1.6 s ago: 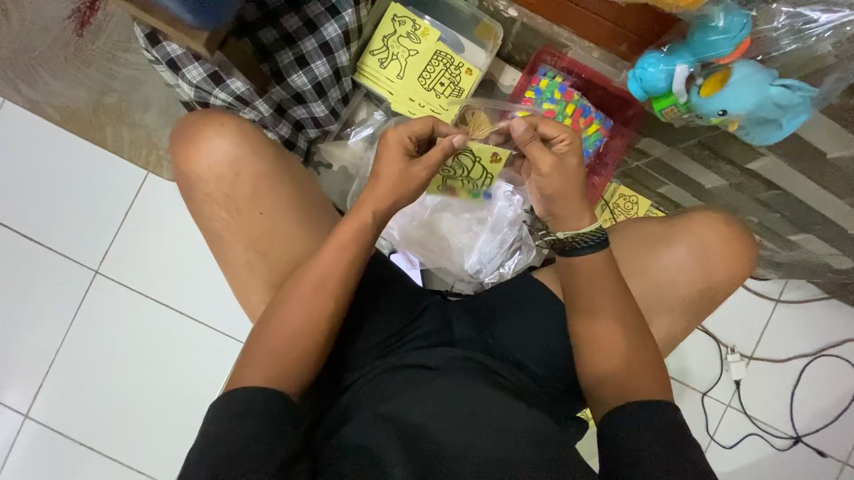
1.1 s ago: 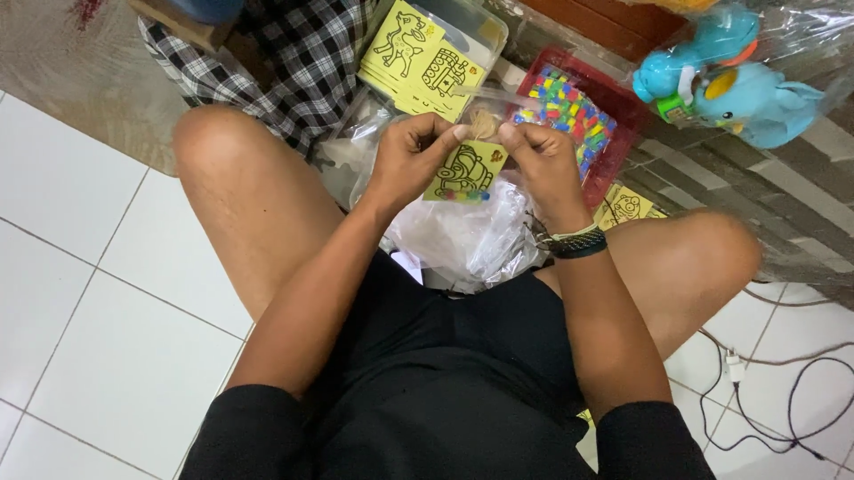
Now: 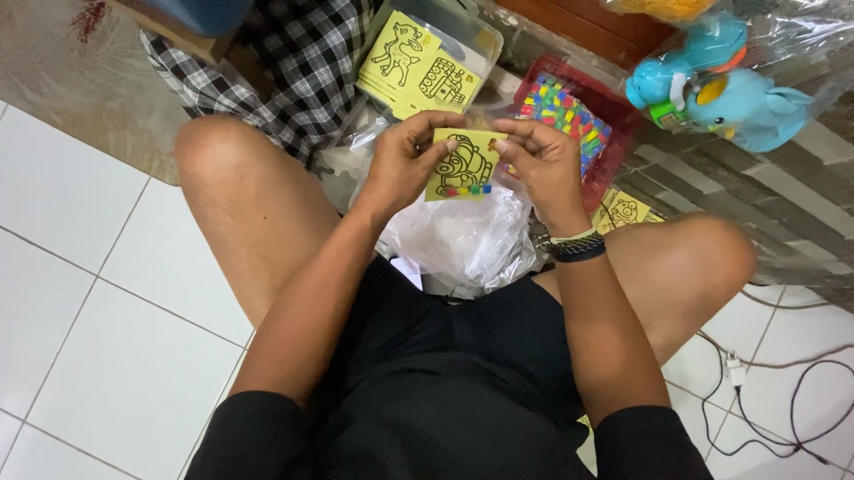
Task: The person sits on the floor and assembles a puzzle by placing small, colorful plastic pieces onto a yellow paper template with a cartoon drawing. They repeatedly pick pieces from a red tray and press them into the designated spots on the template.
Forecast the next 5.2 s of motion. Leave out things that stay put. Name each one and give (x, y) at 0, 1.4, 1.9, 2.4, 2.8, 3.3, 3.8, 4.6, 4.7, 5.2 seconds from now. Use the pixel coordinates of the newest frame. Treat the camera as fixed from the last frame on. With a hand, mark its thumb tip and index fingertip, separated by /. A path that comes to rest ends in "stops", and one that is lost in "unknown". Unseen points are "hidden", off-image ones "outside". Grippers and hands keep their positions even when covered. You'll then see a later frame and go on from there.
bagged yellow cartoon card kit: (464, 163) (467, 156) (575, 139) (619, 390) outside (630, 466) hidden hidden hidden hidden
left hand: (459, 146)/(469, 121) (445, 136)/(442, 133) (476, 173)/(474, 162) (498, 203)/(499, 192) (488, 229)/(487, 217) (481, 220)/(476, 206) (457, 207)/(458, 188) (437, 184)/(431, 160) (440, 178)/(435, 153) (457, 189)/(440, 166)
right hand: (497, 141)/(501, 120) (497, 144)/(505, 140) (618, 145)/(621, 148) outside outside (628, 476)/outside (676, 394)/(688, 397) (468, 240)/(477, 195) (461, 244)/(472, 192) (469, 218)/(469, 196)

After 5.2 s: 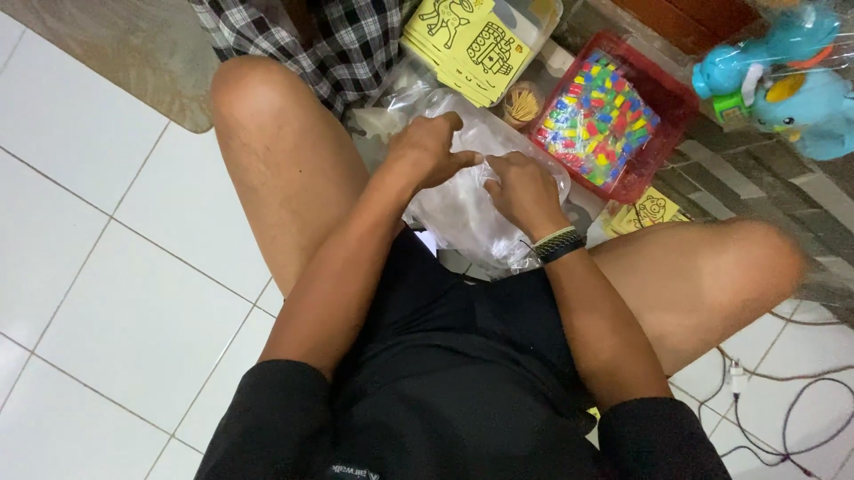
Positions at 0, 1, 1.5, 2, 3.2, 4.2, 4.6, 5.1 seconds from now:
yellow tank picture card: (491, 49) (491, 49) (491, 49) (491, 49) (491, 49) (491, 49) (491, 49) (466, 56)
clear plastic sleeve: hidden (490, 139) (494, 103) (510, 120) (441, 49) (407, 7) (414, 14) (412, 22)
left hand: (475, 156)/(458, 129) (480, 145)/(482, 139) (482, 105)/(471, 67) (509, 138)/(504, 119) (444, 67)/(438, 47) (396, 51)/(391, 26) (399, 53)/(392, 33) (399, 58)/(393, 44)
right hand: (487, 186)/(487, 163) (498, 177)/(515, 120) (525, 132)/(525, 134) (529, 120)/(531, 120) (562, 101)/(560, 93) (450, 55)/(472, 32) (431, 97)/(453, 89) (460, 82)/(465, 87)

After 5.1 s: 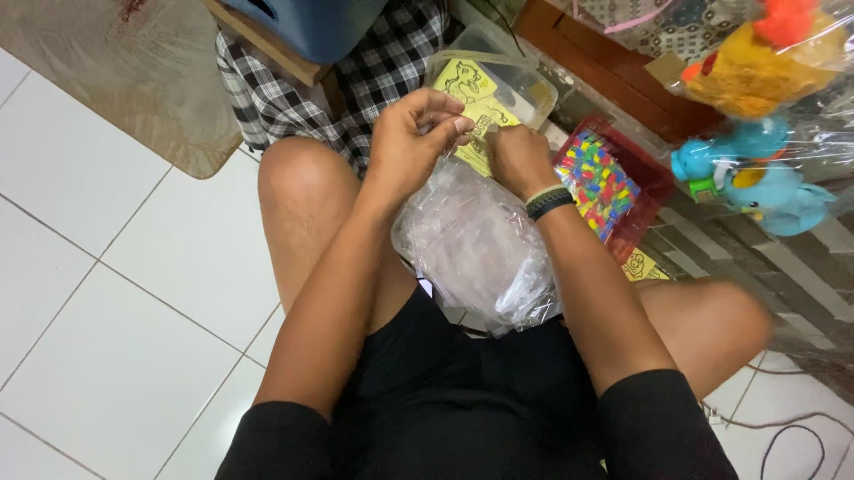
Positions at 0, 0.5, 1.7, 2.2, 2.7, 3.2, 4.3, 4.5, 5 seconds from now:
yellow tank picture card: (491, 124) (565, 162) (609, 155) (562, 173) (563, 172) (554, 180) (535, 189) (520, 204) (504, 206)
clear plastic sleeve: (480, 100) (486, 127) (517, 202) (517, 206) (521, 205) (521, 204) (532, 198) (529, 199) (514, 199)
left hand: (465, 126)/(461, 115) (473, 143)/(471, 128) (515, 205)/(518, 192) (515, 208)/(516, 195) (518, 204)/(518, 192) (521, 198)/(523, 190) (526, 194)/(528, 184) (527, 200)/(529, 189) (524, 195)/(522, 180)
right hand: (496, 148)/(499, 152) (601, 186)/(599, 174) (651, 166)/(657, 171) (614, 170)/(619, 166) (617, 165)/(617, 160) (601, 166)/(611, 160) (584, 172)/(580, 177) (554, 185)/(558, 175) (541, 186)/(545, 178)

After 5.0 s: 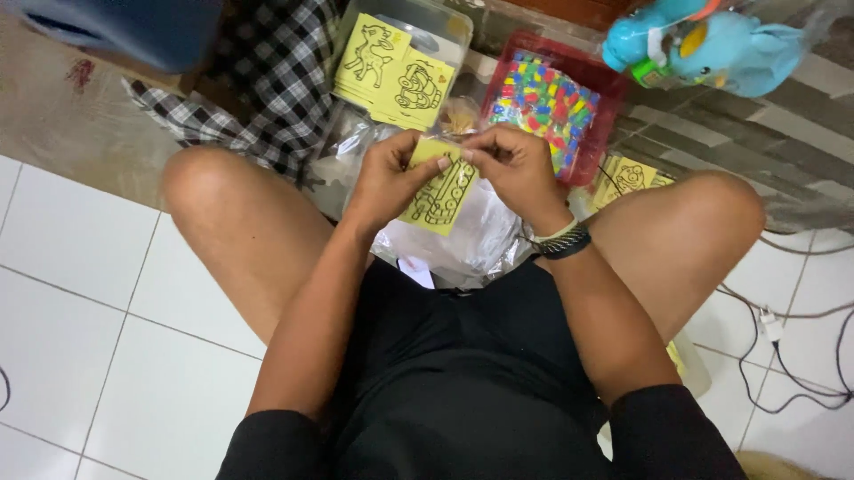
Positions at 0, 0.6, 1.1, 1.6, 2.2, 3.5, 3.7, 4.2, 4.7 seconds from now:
yellow tank picture card: (438, 184) (428, 169) (428, 160) (456, 176) (453, 179) (403, 133) (403, 134) (418, 142) (458, 170)
clear plastic sleeve: (440, 176) (431, 153) (429, 144) (463, 160) (462, 165) (403, 116) (404, 117) (421, 126) (465, 154)
strip of colorful pieces: hidden hidden (566, 116) (535, 117) (476, 159) (427, 114) (428, 114) (440, 128) (475, 172)
wooden toothpick: hidden hidden hidden hidden hidden hidden (476, 110) (491, 94) (507, 108)
left hand: (449, 169)/(443, 155) (432, 158)/(422, 149) (424, 154)/(423, 142) (445, 174)/(450, 163) (449, 179)/(455, 167) (396, 119)/(396, 109) (396, 120)/(396, 110) (413, 132)/(413, 123) (448, 166)/(453, 155)
right hand: (464, 156)/(465, 146) (554, 138)/(559, 121) (577, 121)/(567, 118) (545, 108)/(554, 104) (478, 147)/(480, 140) (460, 132)/(462, 131) (465, 132)/(464, 128) (510, 96)/(507, 95) (524, 111)/(529, 103)

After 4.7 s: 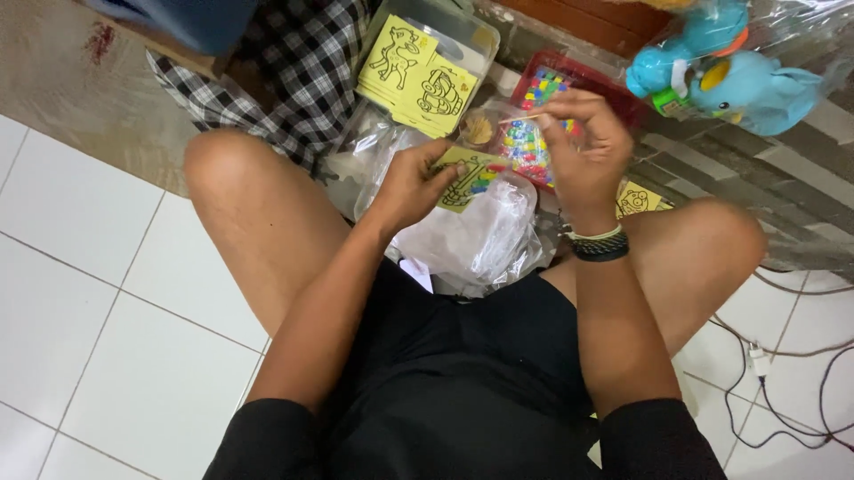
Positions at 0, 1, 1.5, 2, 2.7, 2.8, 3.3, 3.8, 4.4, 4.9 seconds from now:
yellow tank picture card: (467, 177) (457, 177) (452, 173) (455, 156) (463, 174) (462, 170) (445, 154) (447, 160) (445, 166) (457, 168)
clear plastic sleeve: (475, 161) (464, 161) (458, 159) (458, 142) (466, 160) (464, 160) (446, 147) (448, 154) (445, 166) (457, 168)
strip of colorful pieces: (483, 180) (470, 182) (471, 177) (470, 185) (468, 195) (466, 191) (453, 177) (453, 182) (451, 186) (466, 188)
wooden toothpick: (522, 119) (498, 140) hidden hidden hidden hidden hidden hidden hidden hidden
left hand: (457, 172)/(463, 162) (457, 172)/(461, 159) (453, 164)/(453, 158) (456, 163)/(452, 139) (447, 154)/(436, 118) (451, 162)/(446, 135) (428, 145)/(406, 112) (442, 150)/(443, 107) (441, 151)/(444, 117) (435, 150)/(437, 145)
right hand: (538, 123)/(544, 115) (508, 135)/(516, 125) (478, 140)/(481, 113) (478, 145)/(477, 146) (492, 135)/(490, 143) (496, 127)/(495, 137) (483, 142)/(484, 113) (475, 139)/(477, 109) (476, 143)/(480, 121) (489, 141)/(491, 129)

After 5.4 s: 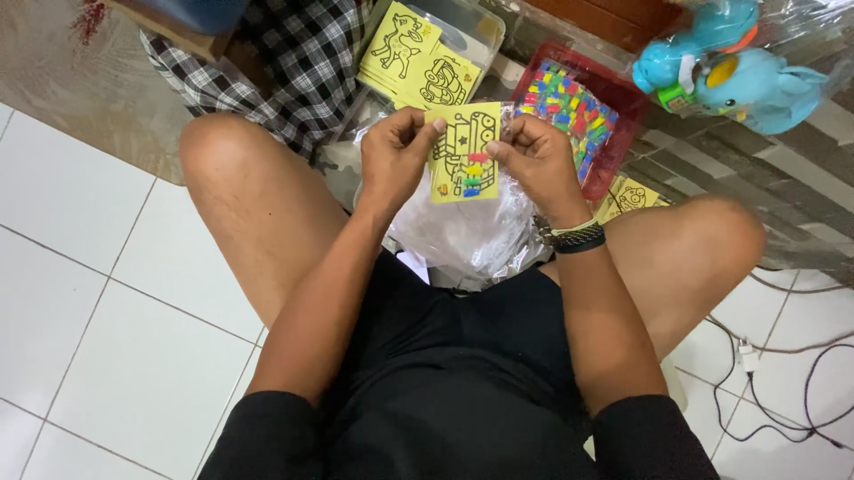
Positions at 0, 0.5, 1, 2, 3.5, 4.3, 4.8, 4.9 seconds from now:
yellow tank picture card: (466, 152) (502, 144) (589, 285) (682, 437) hidden hidden hidden hidden
clear plastic sleeve: (466, 152) (502, 144) (589, 285) (682, 437) hidden hidden hidden hidden
strip of colorful pieces: (474, 175) (516, 164) hidden hidden hidden hidden hidden hidden
clear plastic sleeve: hidden hidden hidden hidden (460, 162) (488, 157) (537, 120) (530, 122)
left hand: (441, 126)/(439, 132) (446, 141)/(447, 143) (439, 122)/(426, 149) (439, 159)/(431, 176) (443, 167)/(445, 156) (467, 136)/(460, 111) (463, 151)/(469, 191) (479, 159)/(498, 212)
right hand: (488, 145)/(496, 141) (529, 130)/(535, 127) unknown

